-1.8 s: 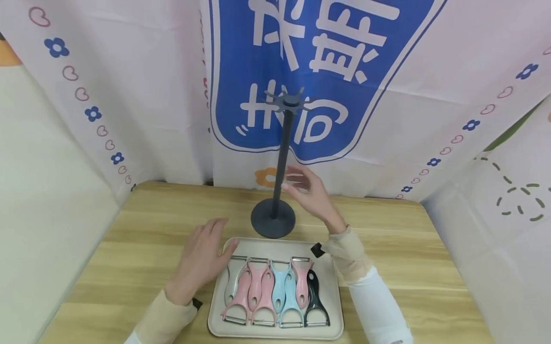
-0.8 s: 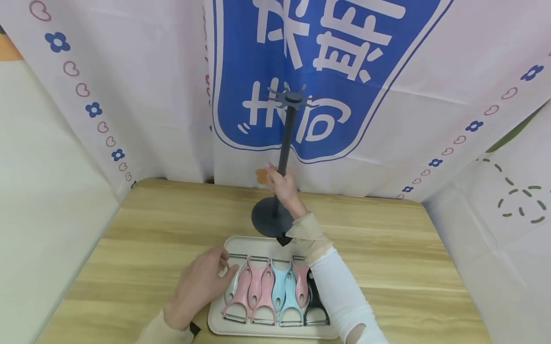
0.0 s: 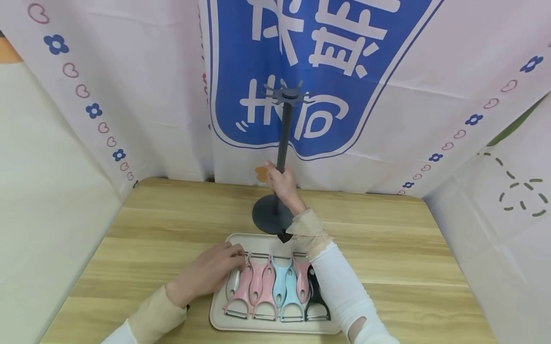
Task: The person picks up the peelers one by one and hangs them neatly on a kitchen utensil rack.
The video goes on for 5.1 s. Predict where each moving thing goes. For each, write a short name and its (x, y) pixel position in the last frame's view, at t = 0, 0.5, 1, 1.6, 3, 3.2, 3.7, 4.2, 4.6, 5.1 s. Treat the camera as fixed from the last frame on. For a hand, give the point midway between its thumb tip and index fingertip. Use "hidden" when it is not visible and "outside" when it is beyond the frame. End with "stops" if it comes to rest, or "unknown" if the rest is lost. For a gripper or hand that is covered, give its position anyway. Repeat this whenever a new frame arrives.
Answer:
white peeler: (233, 279) (235, 279) (233, 281) (231, 283) (238, 251) (238, 242) (237, 205) (242, 176) (243, 157) (243, 128)
left hand: (230, 267) (232, 268) (229, 269) (224, 271) (226, 244) (227, 238) (229, 207) (234, 182) (234, 164) (236, 140)

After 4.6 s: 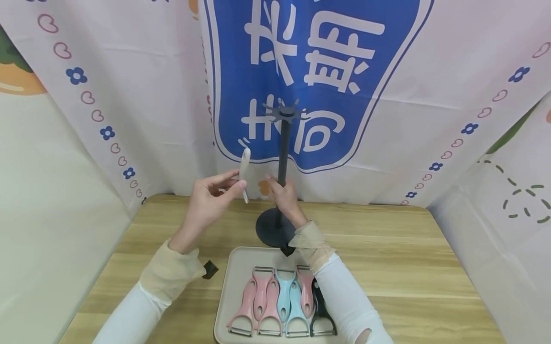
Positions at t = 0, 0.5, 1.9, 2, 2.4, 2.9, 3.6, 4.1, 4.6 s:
white peeler: (244, 170) (243, 143) (254, 129) (255, 129) (261, 130) (264, 132) (266, 134) (268, 138) (268, 138)
left hand: (236, 177) (237, 154) (246, 136) (247, 136) (254, 138) (256, 139) (257, 142) (252, 151) (248, 180)

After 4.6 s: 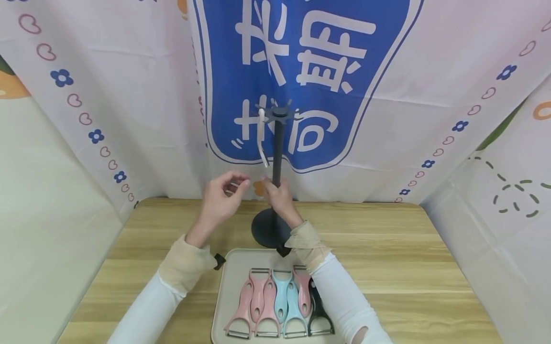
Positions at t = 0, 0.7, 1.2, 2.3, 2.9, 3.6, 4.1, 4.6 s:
pink peeler: (243, 309) (243, 309) (243, 309) (244, 301) (243, 299) (239, 287) (244, 269) (242, 233)
left hand: (242, 182) (245, 251) (240, 279) (238, 301) (234, 303) (230, 291) (237, 269) (237, 233)

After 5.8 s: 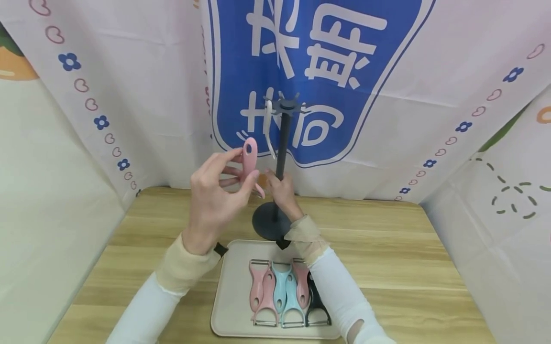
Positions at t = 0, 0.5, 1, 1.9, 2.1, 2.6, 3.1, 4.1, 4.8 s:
pink peeler: (250, 165) (259, 141) (265, 131) (274, 131) (274, 132) stops
left hand: (243, 162) (252, 138) (257, 131) (268, 128) (269, 130) (267, 134) (261, 135) (246, 187) (264, 253)

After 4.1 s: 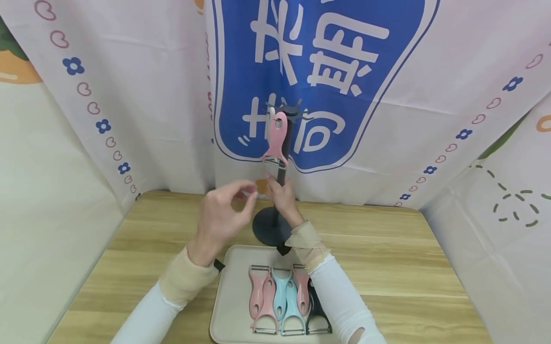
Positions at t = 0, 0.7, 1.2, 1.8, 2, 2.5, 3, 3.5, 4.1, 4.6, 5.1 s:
pink peeler: (257, 289) (257, 289) (257, 297) (256, 298) (255, 298) (253, 291) (253, 271) (250, 239) (244, 192) (243, 162) (249, 136)
left hand: (248, 191) (265, 259) (257, 286) (251, 289) (251, 288) (244, 277) (245, 268) (245, 240) (239, 193) (238, 163) (244, 137)

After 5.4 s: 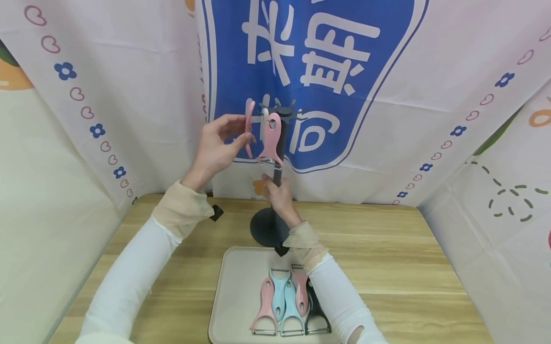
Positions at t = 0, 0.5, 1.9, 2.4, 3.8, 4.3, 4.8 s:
pink peeler: (248, 125) (252, 121) (260, 128) (259, 130) (258, 139) stops
left hand: (243, 128) (247, 122) (255, 128) (252, 129) (258, 262) (263, 291) (262, 291)

